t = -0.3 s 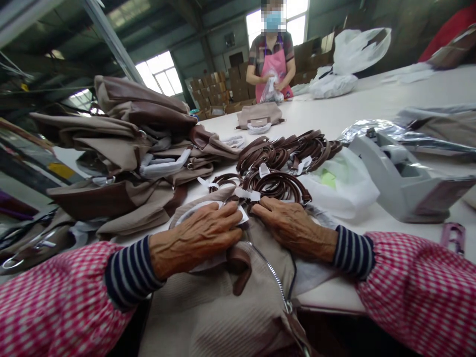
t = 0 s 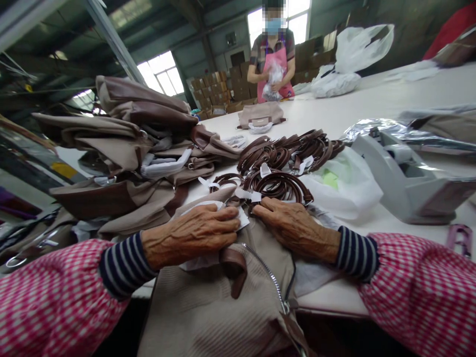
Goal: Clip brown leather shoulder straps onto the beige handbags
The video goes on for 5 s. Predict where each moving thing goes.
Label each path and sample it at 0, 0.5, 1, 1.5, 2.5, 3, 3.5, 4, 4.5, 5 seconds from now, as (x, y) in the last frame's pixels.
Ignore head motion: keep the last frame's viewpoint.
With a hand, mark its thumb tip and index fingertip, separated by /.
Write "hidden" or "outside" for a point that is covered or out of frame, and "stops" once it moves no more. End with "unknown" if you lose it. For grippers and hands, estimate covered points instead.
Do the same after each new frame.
beige handbag with brown trim: (222, 293) (215, 286) (213, 273) (229, 257) (212, 275) (207, 280) (213, 275) (212, 278) (213, 281) (204, 286)
coiled brown leather strap: (280, 187) (269, 197) (263, 207) (266, 229) (274, 193) (270, 226) hidden hidden hidden (238, 250)
left hand: (226, 233)/(234, 242) (226, 221)/(226, 227) (232, 217)/(228, 225) (231, 222)/(240, 229) (229, 235)/(229, 238) (229, 229)/(222, 228) (242, 221)/(231, 225) (225, 221)/(235, 226) (247, 225)/(245, 226) (224, 212)/(224, 219)
right hand: (267, 219)/(259, 220) (264, 247)/(264, 253) (262, 271)/(249, 261) (263, 264)/(253, 222) (278, 208)/(273, 190) (278, 250)/(264, 240) unknown

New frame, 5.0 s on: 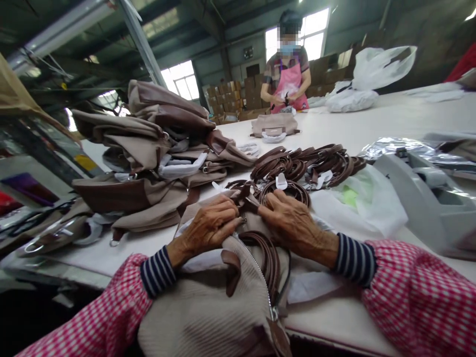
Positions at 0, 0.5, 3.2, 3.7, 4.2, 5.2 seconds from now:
beige handbag with brown trim: (214, 297) (216, 296) (210, 312) (215, 307) (216, 301) (224, 249)
left hand: (240, 221)/(239, 227) (237, 209)/(232, 219) (247, 247)/(243, 248) (242, 247)/(234, 249) (240, 241)/(238, 244) (233, 225)/(239, 228)
right hand: (265, 218)/(262, 219) (243, 226)/(242, 226) (255, 251)/(255, 264) (255, 251)/(250, 254) (258, 247)/(258, 254) (250, 256)/(252, 253)

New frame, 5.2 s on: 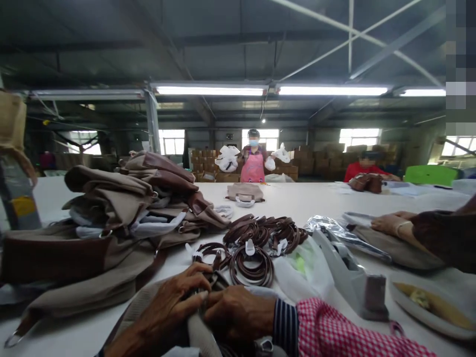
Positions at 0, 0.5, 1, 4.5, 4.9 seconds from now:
beige handbag with brown trim: (190, 332) (203, 299) (206, 302) (200, 293) (240, 177)
right hand: (218, 342)/(220, 336) (214, 334)/(215, 330) (208, 330)/(213, 328) (270, 301)/(275, 301) (249, 197)/(251, 200)

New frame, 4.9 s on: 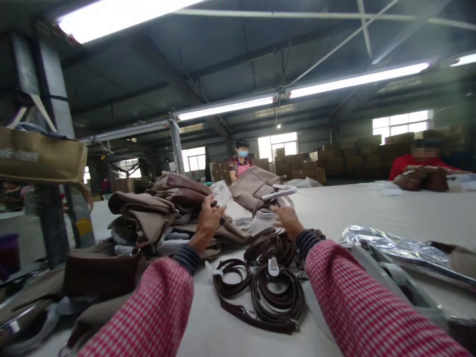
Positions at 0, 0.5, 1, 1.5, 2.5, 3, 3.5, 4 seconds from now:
beige handbag with brown trim: (254, 188) (266, 208) stops
beige handbag with brown trim: (227, 229) (227, 229) (227, 229) (227, 229) (227, 229) (229, 220) (216, 211) outside
left hand: (229, 203)/(219, 195) (241, 285)/(243, 286) (244, 302)/(238, 312) (245, 294)/(236, 302) (224, 248)/(229, 238) (219, 212)/(223, 211) (189, 191)/(187, 194) (188, 258)/(176, 262)
right hand: (265, 210)/(267, 212) (246, 303)/(246, 289) (244, 299)/(250, 297) (247, 293)/(250, 298) (247, 292)/(250, 299) (248, 292)/(251, 298) (247, 297)/(248, 295) outside

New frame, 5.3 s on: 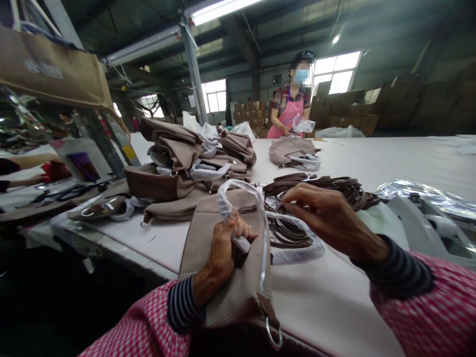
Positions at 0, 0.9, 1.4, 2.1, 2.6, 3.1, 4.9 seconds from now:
beige handbag with brown trim: (227, 258) (229, 263) (236, 228) (235, 258) (233, 259) (227, 253) (230, 236)
right hand: (285, 208)/(281, 210) (279, 227)/(279, 232) (280, 236)/(281, 235) (292, 308)/(290, 315) (280, 261)/(270, 261) (266, 268)/(258, 264) (234, 221)/(239, 223)

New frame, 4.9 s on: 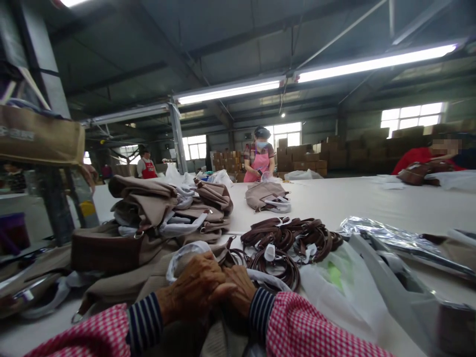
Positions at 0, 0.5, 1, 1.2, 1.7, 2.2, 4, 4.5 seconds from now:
beige handbag with brown trim: (201, 312) (193, 307) (194, 327) outside outside outside (213, 327) hidden
left hand: (234, 283)/(222, 296) (224, 271)/(217, 289) (222, 279)/(218, 289) (221, 278)/(211, 290) (226, 287)/(213, 291) (225, 309)/(233, 312) (240, 316)/(239, 324) unknown

